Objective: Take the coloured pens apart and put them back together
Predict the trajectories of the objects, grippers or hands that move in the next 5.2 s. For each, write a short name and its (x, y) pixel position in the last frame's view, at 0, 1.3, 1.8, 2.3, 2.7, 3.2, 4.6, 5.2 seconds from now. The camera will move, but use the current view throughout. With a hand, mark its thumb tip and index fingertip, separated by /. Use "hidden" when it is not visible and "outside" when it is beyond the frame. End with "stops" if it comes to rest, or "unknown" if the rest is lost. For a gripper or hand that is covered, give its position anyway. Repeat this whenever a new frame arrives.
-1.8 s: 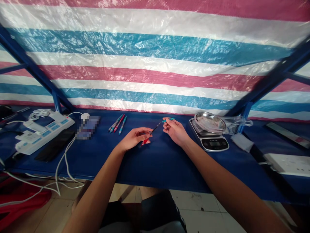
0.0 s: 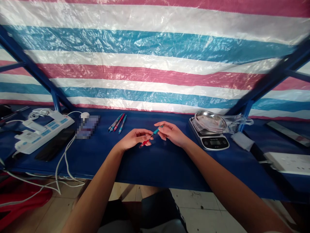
clear pen barrel with red clicker: (146, 141) (146, 141) (145, 139) (143, 125) (143, 125) (142, 126) (158, 136) (128, 122)
teal pen grip section: (156, 131) (156, 133) (155, 133) (154, 128) (156, 128) (156, 129) (164, 121) (136, 115)
left hand: (150, 138)/(153, 134) (152, 136)/(153, 136) (151, 132)/(153, 134) (148, 129)/(149, 125) (147, 129)/(149, 125) (147, 129)/(149, 126) (146, 126)/(149, 124) (134, 121)/(133, 118)
right hand: (159, 129)/(155, 126) (158, 128)/(157, 130) (157, 130)/(157, 130) (157, 127)/(159, 126) (156, 131)/(157, 128) (155, 131)/(156, 130) (165, 120)/(165, 123) (159, 127)/(157, 127)

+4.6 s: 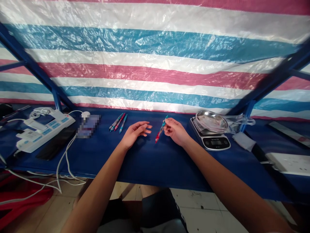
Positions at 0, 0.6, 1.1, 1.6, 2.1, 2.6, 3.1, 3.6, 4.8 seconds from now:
clear pen barrel with red clicker: (158, 135) (128, 122) hidden hidden hidden hidden hidden hidden (121, 127)
teal pen grip section: (165, 121) (136, 115) (125, 118) stops
clear pen barrel with grey clicker: (112, 127) hidden hidden hidden hidden hidden hidden (122, 120) (142, 125)
grey pen grip section: (118, 120) hidden hidden hidden hidden hidden hidden (129, 110) (157, 126)
left hand: (147, 125)/(150, 123) (134, 121)/(134, 117) (123, 120)/(121, 114) (127, 123)/(119, 116) (125, 123)/(121, 117) (125, 122)/(120, 117) (121, 122)/(117, 120) (125, 119)/(127, 116) (147, 126)/(148, 128)
right hand: (166, 120)/(166, 123) (160, 127)/(158, 127) (160, 126)/(157, 128) (160, 126)/(157, 128) (159, 127)/(157, 129) (159, 127)/(157, 129) (159, 128)/(157, 129) (159, 127)/(156, 128) (156, 129)/(156, 126)

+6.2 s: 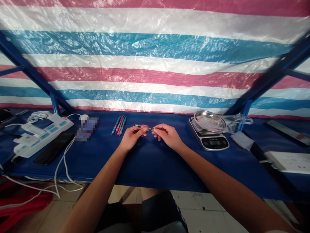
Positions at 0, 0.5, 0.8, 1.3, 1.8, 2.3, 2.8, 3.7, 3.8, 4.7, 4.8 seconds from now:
clear pen barrel with grey clicker: (141, 127) (142, 128) (142, 127) (137, 123) (132, 121) (134, 122) (137, 123) (137, 125) (137, 125) (152, 139) (152, 139)
grey pen grip section: (155, 129) (155, 129) (156, 129) (160, 127) (163, 127) (159, 133) (153, 137) stops
left hand: (146, 129)/(146, 135) (146, 129)/(148, 134) (146, 128)/(148, 130) (141, 124)/(141, 122) (135, 121)/(136, 119) (137, 121)/(137, 120) (141, 123)/(141, 122) (142, 126)/(140, 123) (142, 126)/(140, 124) (148, 131)/(147, 128) (149, 132)/(148, 129)
right hand: (154, 130)/(154, 129) (157, 126)/(155, 128) (153, 134)/(154, 125) (156, 129)/(157, 126) (159, 127)/(160, 124) (156, 136)/(155, 130) (157, 128)/(155, 126) (158, 129)/(156, 127) (155, 133)/(154, 130) (157, 132)/(155, 133) (157, 132)/(155, 133)

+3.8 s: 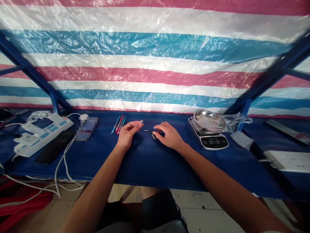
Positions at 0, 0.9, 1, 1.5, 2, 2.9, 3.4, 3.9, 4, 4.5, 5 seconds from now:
clear pen barrel with grey clicker: (137, 125) (151, 138) stops
clear pen barrel with blue clicker: (114, 129) (114, 129) (114, 129) (114, 129) (114, 129) hidden hidden (131, 123) (140, 128) stops
blue pen grip section: (118, 120) (118, 120) (118, 120) (118, 120) (118, 120) (118, 120) (115, 120) (142, 118) (152, 125) (154, 125) (153, 128)
left hand: (141, 125)/(140, 123) (148, 130)/(147, 128) (148, 131)/(148, 129) (155, 147)/(154, 136) (150, 138)/(152, 132) (118, 125)/(117, 124) (113, 126)/(116, 123) (134, 125)/(135, 121) (142, 129)/(143, 125) (140, 125)/(140, 121) (142, 128)/(142, 123)
right hand: (155, 132)/(153, 129) (157, 132)/(155, 132) (157, 132)/(155, 133) (157, 135)/(154, 137) (155, 136)/(154, 138) (156, 133)/(153, 133) (159, 130)/(156, 131) (157, 126)/(158, 120) (157, 128)/(157, 120) (157, 128)/(156, 125) (154, 130)/(155, 128)

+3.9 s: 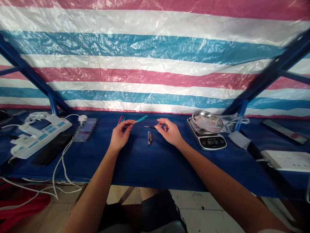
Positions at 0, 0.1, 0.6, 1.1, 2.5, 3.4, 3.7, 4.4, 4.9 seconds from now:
clear pen barrel with blue clicker: (130, 124) (139, 128) (140, 125) (140, 127) (139, 127) (140, 128) (138, 128) (140, 134) (146, 138)
blue pen grip section: (141, 119) (151, 125) (153, 126) (152, 129) (152, 129) (152, 130) (153, 130) (160, 127) (160, 129)
left hand: (133, 125)/(134, 122) (141, 130)/(142, 126) (140, 126)/(139, 121) (142, 128)/(142, 124) (142, 128)/(142, 126) (144, 130)/(142, 127) (143, 129)/(142, 127) (142, 129)/(141, 123) (145, 132)/(145, 128)
right hand: (156, 127)/(157, 121) (156, 129)/(156, 121) (156, 128)/(155, 126) (153, 131)/(154, 129) (153, 131)/(155, 130) (154, 129)/(153, 128) (153, 131)/(154, 130) (157, 127)/(159, 127) (156, 128)/(156, 127)

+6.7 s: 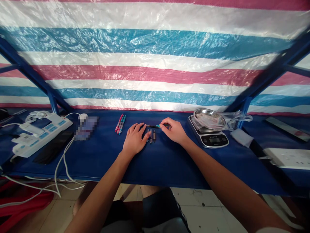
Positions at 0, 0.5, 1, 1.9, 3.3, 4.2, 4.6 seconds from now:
blue pen grip section: (159, 126) (157, 135) stops
clear pen barrel with pink clicker: (117, 128) (117, 128) (119, 126) (122, 121) (143, 129) (138, 126) (138, 128)
pink pen grip section: (121, 118) (121, 118) (121, 118) (135, 116) (159, 127) (165, 121) (165, 122)
left hand: (149, 133)/(148, 125) (149, 133)/(147, 124) (126, 122)/(125, 117) (126, 122)/(126, 121) (146, 131)/(142, 123) (139, 126)/(136, 121) (141, 128)/(139, 125)
right hand: (161, 125)/(161, 126) (158, 130)/(157, 131) (159, 129)/(157, 130) (156, 129)/(156, 125) (156, 130)/(157, 127) (162, 123)/(163, 121) (161, 123)/(162, 121)

